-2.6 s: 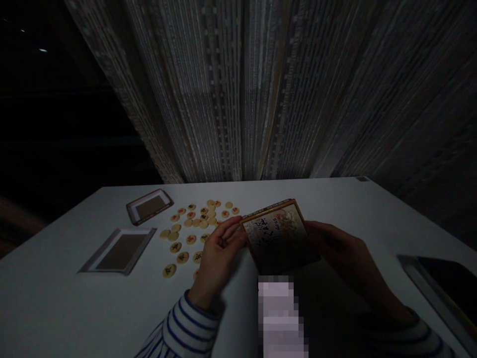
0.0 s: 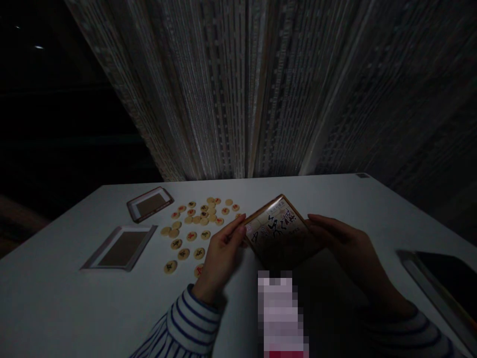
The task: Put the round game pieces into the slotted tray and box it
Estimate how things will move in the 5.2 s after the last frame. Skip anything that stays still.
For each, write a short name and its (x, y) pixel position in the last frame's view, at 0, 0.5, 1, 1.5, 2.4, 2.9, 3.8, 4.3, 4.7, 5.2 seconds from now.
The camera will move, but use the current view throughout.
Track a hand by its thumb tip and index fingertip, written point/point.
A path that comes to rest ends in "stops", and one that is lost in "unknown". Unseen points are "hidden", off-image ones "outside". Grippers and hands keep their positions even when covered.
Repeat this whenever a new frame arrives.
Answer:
printed Chinese chess box lid: (282, 234) (278, 226) (291, 209) (279, 211) (277, 222) (274, 227) (274, 229) stops
left hand: (245, 226)/(243, 216) (243, 223)/(238, 210) (261, 244)/(251, 216) (255, 240)/(255, 218) (257, 244)/(261, 226) (254, 241)/(258, 232) (253, 241)/(260, 237) (255, 245)/(262, 240) (258, 247)/(264, 238) (260, 250)/(264, 238)
right hand: (311, 226)/(307, 219) (310, 229)/(306, 221) (320, 216)/(317, 212) (309, 224)/(303, 214) (303, 245)/(294, 225) (300, 248)/(290, 229) (300, 250)/(287, 231) (301, 250)/(288, 234) (302, 252)/(288, 236) (302, 253)/(288, 238)

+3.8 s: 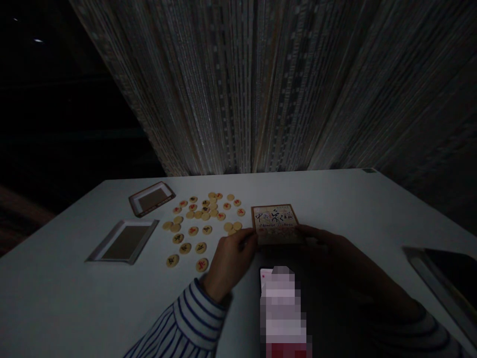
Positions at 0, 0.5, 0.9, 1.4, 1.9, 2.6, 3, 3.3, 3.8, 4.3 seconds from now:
left hand: (255, 237)/(262, 233) (258, 240)/(265, 236) (261, 243)/(266, 234) (262, 245)/(267, 233) (264, 251)/(265, 233) (265, 252)/(266, 235) (265, 253)/(266, 236) (270, 236)/(270, 226) (277, 232)/(272, 216) (277, 232)/(267, 212)

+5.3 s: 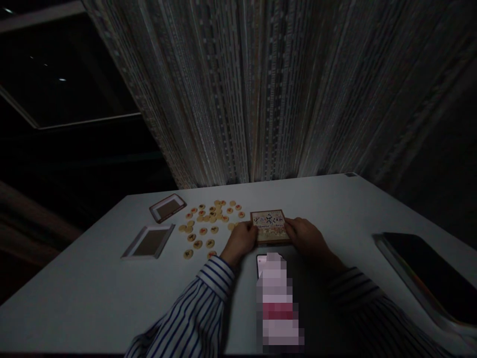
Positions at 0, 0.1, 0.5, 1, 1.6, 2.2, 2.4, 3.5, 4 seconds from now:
printed Chinese chess box lid: (270, 226) (270, 226) (270, 226) (271, 226) (271, 222) (284, 210) (290, 207) (304, 197) (311, 193)
chess box base filled with pieces: (271, 244) (271, 244) (272, 243) (272, 243) (274, 240) (288, 229) (294, 226) (308, 215) (315, 209)
left hand: (257, 226)/(261, 231) (256, 225)/(260, 232) (255, 222)/(259, 229) (257, 222)/(260, 223) (257, 221)/(259, 216) (268, 209)/(272, 208) (272, 207)/(277, 206) (285, 197)/(290, 197) (294, 194)/(298, 194)
right hand: (286, 224)/(283, 222) (286, 224)/(283, 223) (286, 225)/(283, 223) (287, 224)/(284, 223) (287, 219)/(284, 217) (301, 207)/(298, 206) (308, 204)/(304, 204) (320, 194)/(319, 194) (326, 191)/(324, 191)

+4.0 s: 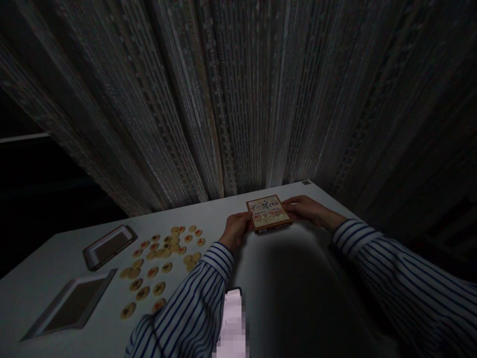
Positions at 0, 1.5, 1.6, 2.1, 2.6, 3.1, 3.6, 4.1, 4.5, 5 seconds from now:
chess box base filled with pieces: (272, 229) (274, 217) (274, 218) hidden hidden hidden hidden hidden hidden hidden
left hand: (252, 214)/(256, 214) (260, 206)/(259, 211) (260, 206)/(258, 211) (269, 215)/(260, 200) (270, 216)/(261, 201) (269, 215)/(260, 200) (269, 214)/(260, 201) (268, 217)/(259, 202) (267, 221)/(260, 202) (267, 223)/(259, 201)
right hand: (281, 207)/(280, 208) (280, 203)/(279, 206) (281, 203)/(280, 206) (277, 209)/(274, 198) (275, 208)/(271, 196) (271, 207)/(267, 197) (283, 209)/(278, 197) (284, 212)/(275, 199) stops

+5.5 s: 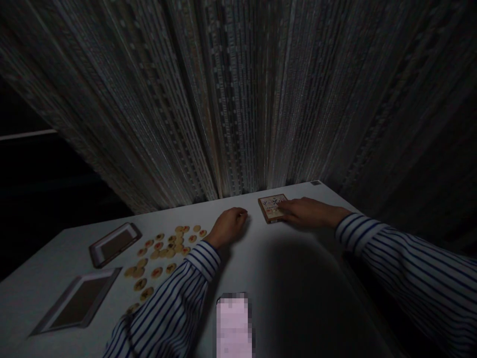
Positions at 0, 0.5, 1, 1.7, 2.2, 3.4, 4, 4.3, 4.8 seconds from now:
white box tray with brown center: (79, 300) (79, 300) (79, 300) (79, 300) (79, 300) (79, 300) (79, 300) (79, 300) (100, 292)
left hand: (247, 215)/(248, 214) (208, 265)/(214, 264) (202, 329)/(211, 307) (203, 330)/(216, 310) (200, 340)/(211, 325) outside (3, 355)/(20, 336) (19, 332)/(35, 318) (28, 330)/(48, 331)
right hand: (283, 217)/(280, 213) (259, 246)/(263, 249) (248, 293)/(243, 283) (244, 303)/(239, 300) (246, 301)/(239, 289) (161, 306)/(168, 292) (103, 313)/(108, 315) (95, 305)/(101, 310) (93, 301)/(99, 306)

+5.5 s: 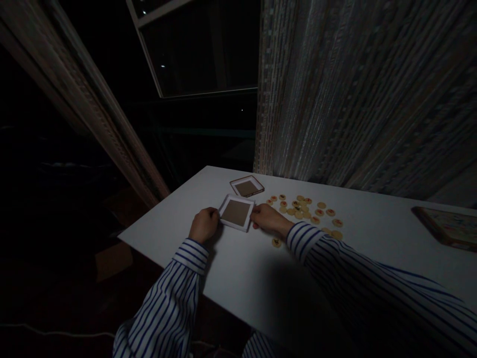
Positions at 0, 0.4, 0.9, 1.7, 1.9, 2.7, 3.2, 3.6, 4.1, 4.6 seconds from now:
white box tray with brown center: (236, 213) (241, 201) (255, 192) (295, 187) (307, 188) (355, 201) (382, 217) (398, 227) (397, 239) (396, 248)
left hand: (217, 213)/(220, 214) (221, 206)/(223, 203) (236, 202)/(236, 197) (273, 200)/(272, 192) (285, 200)/(286, 191) (332, 212)/(335, 202) (355, 227)/(356, 217) (370, 237)/(372, 226) (371, 248)/(373, 238) (367, 256)/(368, 244)
right hand: (251, 217)/(247, 221) (257, 211)/(251, 204) (278, 203)/(271, 192) (329, 205)/(318, 186) (344, 206)/(332, 186) (402, 221)/(385, 199) (434, 237)/(413, 217) (451, 247)/(427, 230) (449, 262)/(426, 244) (443, 269)/(422, 252)

